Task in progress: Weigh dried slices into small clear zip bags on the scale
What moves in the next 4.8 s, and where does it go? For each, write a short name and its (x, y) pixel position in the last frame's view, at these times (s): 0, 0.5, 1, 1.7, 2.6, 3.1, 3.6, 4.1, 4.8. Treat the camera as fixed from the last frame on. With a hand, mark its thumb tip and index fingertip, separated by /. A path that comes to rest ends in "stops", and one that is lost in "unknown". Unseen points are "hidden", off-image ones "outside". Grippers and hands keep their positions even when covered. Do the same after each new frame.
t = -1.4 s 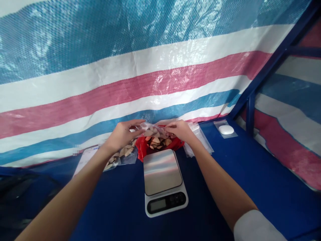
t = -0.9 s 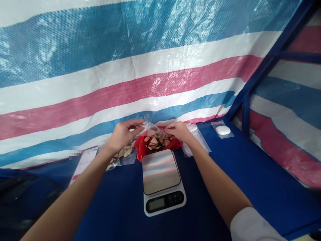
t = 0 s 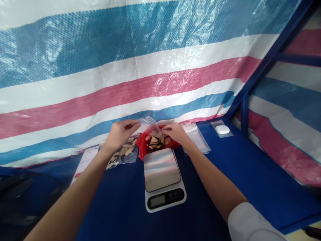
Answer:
small clear zip bag: (150, 126) (148, 124) (145, 126) (143, 139) (151, 173) (176, 156) (193, 143) (194, 138) (192, 137)
left hand: (141, 125)/(140, 125) (142, 123)/(140, 126) (139, 126)/(136, 126) (131, 138)/(132, 138) (144, 164)/(143, 151) (170, 156)/(168, 156) (190, 150)/(185, 140) (196, 154)/(194, 150) (192, 152)/(191, 153)
right hand: (162, 131)/(161, 134) (163, 128)/(160, 130) (160, 127)/(157, 128) (164, 132)/(163, 127) (165, 159)/(164, 155) (188, 144)/(187, 137) (198, 130)/(196, 127) (194, 125)/(193, 123) (197, 148)/(190, 142)

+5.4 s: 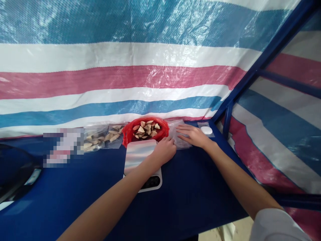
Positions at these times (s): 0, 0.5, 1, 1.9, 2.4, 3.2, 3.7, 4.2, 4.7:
left hand: (175, 148)/(173, 149) (176, 149)/(173, 149) (177, 148)/(176, 148) (178, 149)/(176, 148) (178, 149)/(177, 146) (125, 156)/(128, 147) (125, 158)/(127, 147) (123, 158)/(125, 149) (102, 144)/(104, 137)
right hand: (179, 136)/(173, 133) (176, 135)/(172, 131) (174, 131)/(169, 127) (172, 132)/(168, 128) (173, 131)/(169, 126) (168, 158)/(166, 148) (168, 158)/(165, 148) (168, 158)/(165, 149) (166, 151)/(164, 144)

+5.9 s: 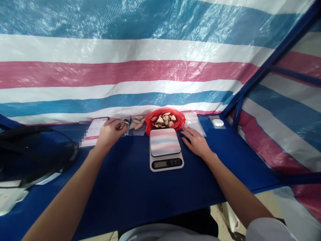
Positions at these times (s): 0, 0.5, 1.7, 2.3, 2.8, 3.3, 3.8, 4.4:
small clear zip bag: (120, 125) (132, 129) (152, 133) (154, 131) (154, 131) (155, 132) (155, 134) (155, 135)
left hand: (126, 126)/(125, 124) (142, 129)/(141, 125) (149, 130)/(150, 127) (161, 121)/(159, 127) (161, 124)/(159, 128) stops
right hand: (184, 138)/(180, 133) (180, 137)/(174, 130) (160, 126)/(160, 123) (160, 123)/(157, 122) (159, 127)/(157, 124) (159, 128)/(159, 127) (157, 129)/(157, 129) (157, 129)/(158, 131)

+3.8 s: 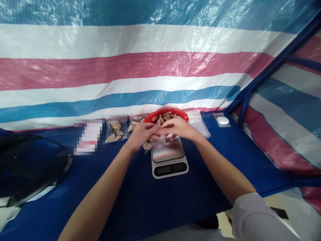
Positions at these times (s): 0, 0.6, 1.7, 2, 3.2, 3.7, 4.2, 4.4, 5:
left hand: (164, 126)/(163, 130) (165, 127)/(161, 129) (162, 129)/(159, 131) (162, 130)/(160, 132) (160, 132)/(157, 135) (160, 129)/(157, 136) (158, 130)/(152, 135) (153, 132)/(147, 135) (156, 137)/(155, 122)
right hand: (159, 133)/(158, 133) (159, 133)/(160, 135) (162, 130)/(164, 131) (162, 131)/(161, 133) (163, 131)/(164, 134) (163, 132)/(163, 135) (163, 132)/(164, 133) (164, 131)/(166, 133) (166, 127)/(165, 126)

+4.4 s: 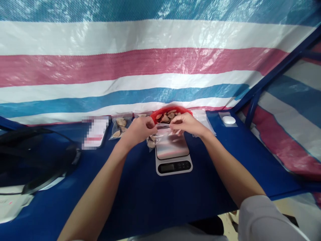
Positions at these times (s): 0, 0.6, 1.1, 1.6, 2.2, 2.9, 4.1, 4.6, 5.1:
small clear zip bag: (160, 136) (159, 134) (158, 137) (160, 125) (166, 109) (168, 108) (172, 109) (170, 105) (172, 100)
left hand: (158, 129)/(151, 132) (160, 134)/(159, 119) (162, 138)/(161, 129) (160, 137)/(159, 127) (164, 116)/(160, 105) unknown
right hand: (169, 128)/(170, 130) (171, 124)/(170, 123) (156, 129)/(160, 133) (169, 117)/(167, 118) (180, 98)/(177, 97) (179, 110)/(177, 111) (182, 112)/(179, 114) (180, 110)/(178, 111) (180, 108)/(178, 109)

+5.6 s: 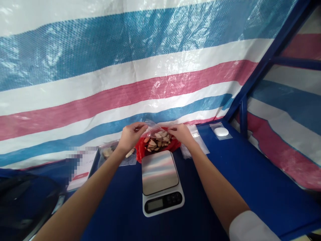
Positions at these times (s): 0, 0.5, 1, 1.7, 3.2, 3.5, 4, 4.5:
small clear zip bag: (154, 130) (149, 128) (148, 127) (145, 129) (141, 128) (136, 130) (138, 137) (150, 153)
left hand: (148, 126)/(148, 127) (143, 126)/(142, 127) (143, 125)/(143, 126) (140, 125)/(140, 127) (135, 121)/(136, 122) (131, 122)/(131, 123) (121, 131)/(124, 132) (133, 153)/(134, 152)
right hand: (167, 131)/(165, 133) (163, 132)/(160, 134) (165, 129)/(162, 131) (159, 134)/(158, 135) (156, 134)/(156, 135) (155, 134)/(155, 135) (159, 133)/(158, 133) (166, 150)/(168, 148)

